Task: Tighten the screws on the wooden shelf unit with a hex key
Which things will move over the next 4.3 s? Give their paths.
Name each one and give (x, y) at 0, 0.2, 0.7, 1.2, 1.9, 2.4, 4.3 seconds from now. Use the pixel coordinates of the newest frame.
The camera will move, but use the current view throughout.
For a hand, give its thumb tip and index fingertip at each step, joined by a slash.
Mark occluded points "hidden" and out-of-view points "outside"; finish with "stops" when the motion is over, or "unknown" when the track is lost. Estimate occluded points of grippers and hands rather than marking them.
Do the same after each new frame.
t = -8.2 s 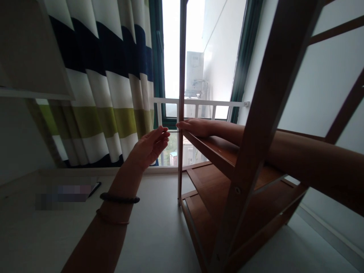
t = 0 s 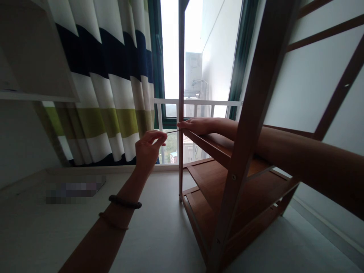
left hand: (168, 138)/(165, 133) (164, 138)/(167, 133) (164, 137)/(164, 130) (162, 130)/(165, 127) (166, 130)/(164, 127) (163, 130)/(164, 129) (168, 136)/(168, 133)
right hand: (176, 124)/(184, 135) (175, 124)/(185, 137) (174, 124)/(186, 136) (175, 123)/(186, 136) (177, 126)/(184, 136) (188, 126)/(186, 139) (181, 120)/(187, 134)

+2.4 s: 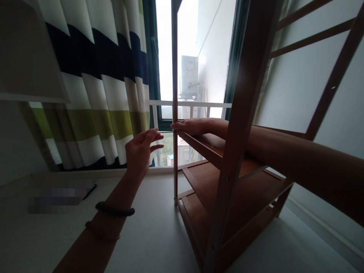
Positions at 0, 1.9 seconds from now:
left hand: (156, 131)/(158, 130) (161, 138)/(162, 135)
right hand: (181, 127)/(179, 140) (175, 121)/(181, 135)

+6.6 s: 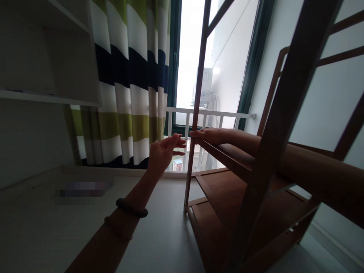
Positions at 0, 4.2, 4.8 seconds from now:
right hand: (192, 130)/(193, 142) (203, 140)/(203, 143) (193, 139)/(197, 144)

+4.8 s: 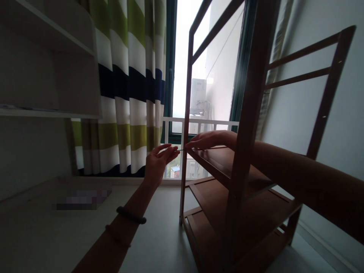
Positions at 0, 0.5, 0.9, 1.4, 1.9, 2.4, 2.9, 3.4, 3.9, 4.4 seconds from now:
small metal hex key: (180, 150) (175, 151) (173, 151) (169, 155) (177, 176) (157, 172) (136, 183) (156, 209) (224, 206) (262, 194)
left hand: (174, 149)/(172, 146) (172, 152)/(173, 148) (172, 156)/(170, 150) (165, 159)/(163, 155) (172, 184)/(170, 178) (150, 180)/(147, 174) (125, 188)/(125, 183) (155, 219)/(158, 215) (211, 205)/(213, 201) (251, 206)/(253, 194)
right hand: (185, 148)/(189, 152) (182, 148)/(186, 151) (180, 148)/(186, 150) (181, 149)/(186, 149) (231, 160)/(226, 172) (190, 158)/(200, 174) (157, 150)/(163, 160) (167, 220)/(158, 210) (232, 215)/(226, 206) (265, 198)/(259, 195)

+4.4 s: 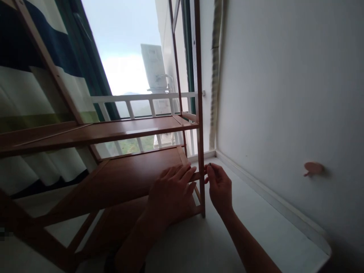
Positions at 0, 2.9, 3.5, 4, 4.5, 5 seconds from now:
small metal hex key: (208, 166) (172, 156) (174, 157) (174, 155) stops
left hand: (194, 183)/(198, 169) (123, 225)/(131, 218) (163, 158)/(164, 154) (169, 159)/(164, 160) (170, 159)/(167, 157) (172, 158)/(169, 154)
right hand: (209, 170)/(206, 168) (176, 156)/(175, 154) stops

